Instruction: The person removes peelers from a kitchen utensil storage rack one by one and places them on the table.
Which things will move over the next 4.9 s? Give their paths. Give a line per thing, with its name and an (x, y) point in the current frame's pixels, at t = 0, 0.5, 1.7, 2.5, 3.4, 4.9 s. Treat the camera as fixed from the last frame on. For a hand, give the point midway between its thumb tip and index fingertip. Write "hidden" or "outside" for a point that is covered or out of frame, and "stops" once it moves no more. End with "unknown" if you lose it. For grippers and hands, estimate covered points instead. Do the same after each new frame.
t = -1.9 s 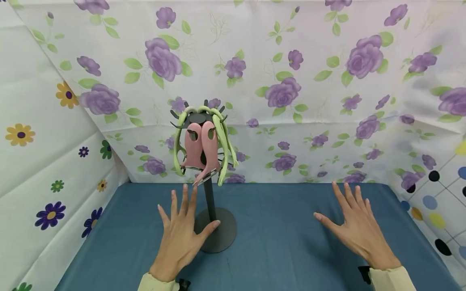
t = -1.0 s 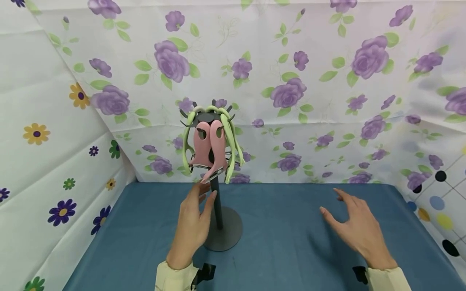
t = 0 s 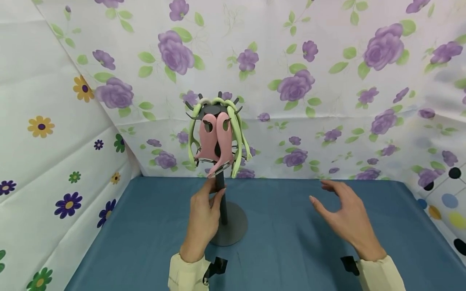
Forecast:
light green peeler: (191, 137) (193, 137) (194, 138) (200, 143) (214, 148) (229, 148)
left hand: (222, 183) (223, 183) (224, 184) (227, 188) (232, 190) (231, 193)
right hand: (309, 188) (304, 181) (291, 181) (282, 178) (283, 178) (270, 172)

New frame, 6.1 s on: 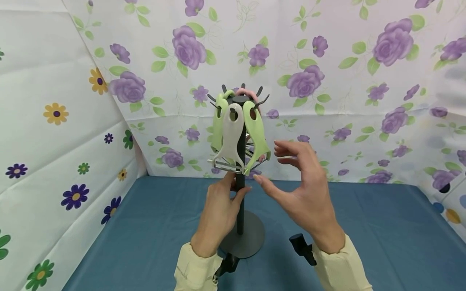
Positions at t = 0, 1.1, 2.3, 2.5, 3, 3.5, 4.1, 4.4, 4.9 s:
light green peeler: (256, 136) (257, 136) (259, 135) (259, 135) (262, 134) (264, 133) (266, 134) (271, 135) (288, 140)
right hand: (262, 160) (253, 159) (256, 159) (256, 159) (257, 159) (260, 158) (262, 159) (266, 159) (279, 163)

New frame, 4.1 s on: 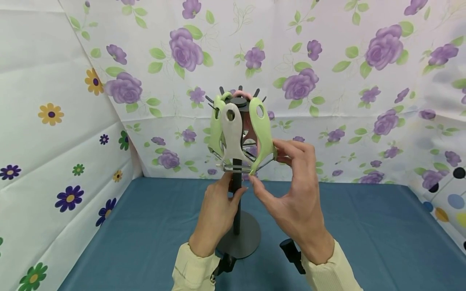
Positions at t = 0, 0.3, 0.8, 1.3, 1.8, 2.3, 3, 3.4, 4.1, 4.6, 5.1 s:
light green peeler: (263, 135) (267, 136) (284, 141) (295, 147) (296, 152) (300, 151) (304, 152) (304, 153) (301, 157) (298, 158) (297, 161)
right hand: (258, 159) (263, 160) (275, 163) (286, 168) (287, 173) (291, 171) (295, 171) (294, 172) (292, 174) stops

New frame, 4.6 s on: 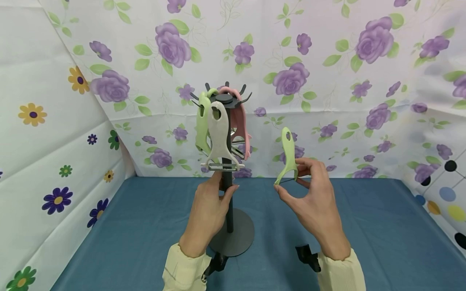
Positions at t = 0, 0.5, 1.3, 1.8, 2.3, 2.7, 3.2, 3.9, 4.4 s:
light green peeler: (289, 155) (288, 158) (288, 160) (288, 162) (287, 164) (286, 166) (285, 169) (283, 172) (282, 174)
right hand: (282, 173) (282, 175) (282, 176) (282, 177) (280, 180) (280, 181) (279, 182) (278, 184) (277, 187)

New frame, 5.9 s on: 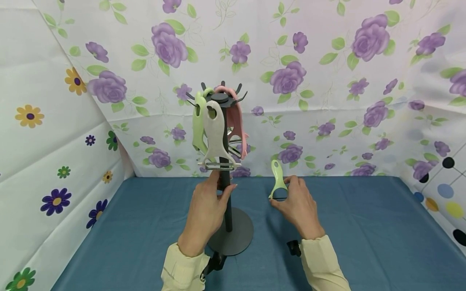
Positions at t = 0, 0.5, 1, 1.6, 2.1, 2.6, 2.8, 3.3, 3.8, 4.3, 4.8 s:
light green peeler: (279, 179) (279, 180) (277, 183) (277, 186) (277, 189) (277, 191) (277, 192) (277, 193) (277, 195) stops
right hand: (274, 189) (273, 191) (272, 193) (272, 196) (273, 198) (273, 200) (273, 201) (274, 204) (273, 206) stops

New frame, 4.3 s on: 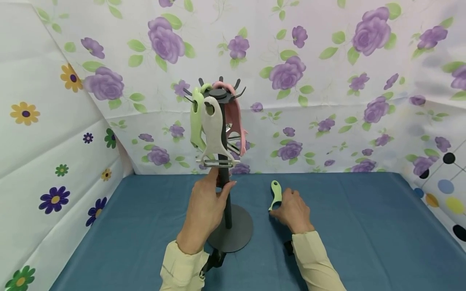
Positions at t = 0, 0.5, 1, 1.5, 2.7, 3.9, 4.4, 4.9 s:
right hand: (274, 205) (274, 206) (274, 207) (274, 206) (271, 184) (264, 172) (265, 168) (266, 166)

